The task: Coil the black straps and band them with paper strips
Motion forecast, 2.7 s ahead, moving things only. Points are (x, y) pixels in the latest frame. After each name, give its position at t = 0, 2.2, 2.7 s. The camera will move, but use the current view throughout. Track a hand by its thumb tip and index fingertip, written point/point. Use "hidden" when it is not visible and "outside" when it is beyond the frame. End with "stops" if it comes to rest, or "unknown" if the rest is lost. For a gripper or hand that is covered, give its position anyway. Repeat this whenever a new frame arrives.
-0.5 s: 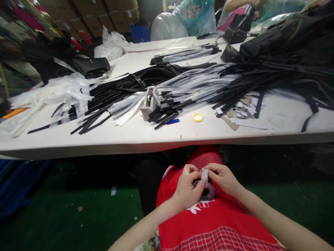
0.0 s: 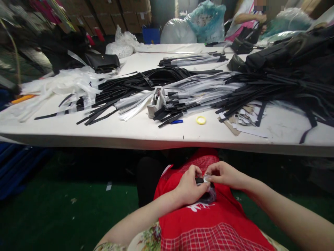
black strap in translucent sleeve: (207, 191) hidden (152, 158)
white paper strip: (207, 180) hidden (164, 152)
right hand: (205, 180)/(206, 182) (161, 114)/(162, 118) (166, 154)/(170, 160)

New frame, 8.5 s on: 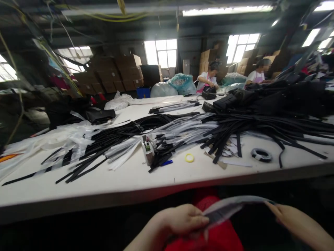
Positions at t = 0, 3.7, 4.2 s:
black strap in translucent sleeve: (235, 203) (224, 191) (202, 171)
left hand: (210, 219)/(204, 243) (218, 188)/(215, 205) (186, 152)/(199, 163)
right hand: (263, 190)/(263, 188) (229, 191)/(221, 197) (205, 187)/(199, 195)

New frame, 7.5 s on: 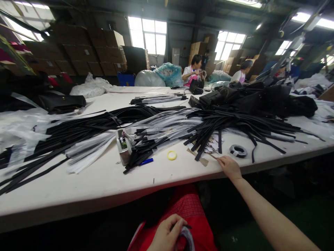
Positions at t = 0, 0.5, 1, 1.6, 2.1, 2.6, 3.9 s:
black strap in translucent sleeve: (185, 239) (182, 249) (182, 248) (181, 249) outside outside outside
white paper strip: hidden (194, 162) (197, 152) (192, 240) (193, 241) (193, 241) (187, 229)
left hand: (184, 220)/(187, 229) (185, 219)/(189, 228) (184, 218)/(188, 228) (179, 216)/(187, 226) (184, 221)/(189, 234) (179, 224)/(188, 227) (185, 237)/(182, 240)
right hand: (218, 160)/(217, 160) (198, 164)/(198, 166) (202, 160)/(201, 158) (193, 232)/(195, 235) (183, 243)/(186, 247) (190, 241)/(197, 244) (185, 231)/(188, 239)

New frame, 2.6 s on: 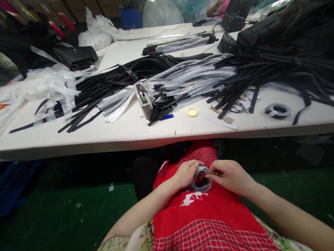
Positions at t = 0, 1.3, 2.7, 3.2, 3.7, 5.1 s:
black strap in translucent sleeve: (201, 179) (204, 182) (156, 163) (162, 164) (161, 166) (155, 155)
white paper strip: (210, 174) (205, 167) (155, 161) (162, 162) (161, 163) (156, 153)
left hand: (198, 163)/(205, 166) (203, 171)/(200, 173) (151, 164)/(156, 158) (163, 165)/(162, 161) (161, 163)/(161, 159) (155, 157)/(150, 146)
right hand: (207, 174)/(213, 176) (204, 168)/(205, 173) (140, 101)/(144, 105) (139, 109)/(145, 113) (143, 113)/(148, 116) (154, 158)/(158, 158)

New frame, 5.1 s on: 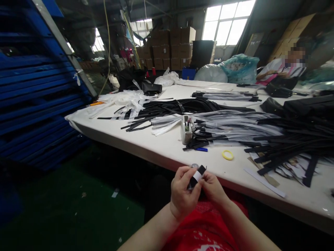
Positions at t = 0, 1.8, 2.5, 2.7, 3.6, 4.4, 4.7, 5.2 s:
black strap in translucent sleeve: (196, 178) outside hidden hidden hidden hidden hidden hidden
bundle of sleeved black straps: (204, 117) (204, 117) (204, 117) (204, 117) (199, 116) (200, 116) (206, 100) (263, 104)
left hand: (198, 180)/(197, 168) (198, 186)/(200, 174) (169, 143)/(166, 140) (169, 145)/(167, 142) (169, 147)/(171, 146) stops
right hand: (194, 180)/(194, 183) (316, 189)/(323, 192) (213, 126)/(214, 120) (202, 117)/(201, 115) (200, 123)/(197, 121) (196, 121)/(198, 120) (204, 103)/(207, 104) (270, 103)/(269, 101)

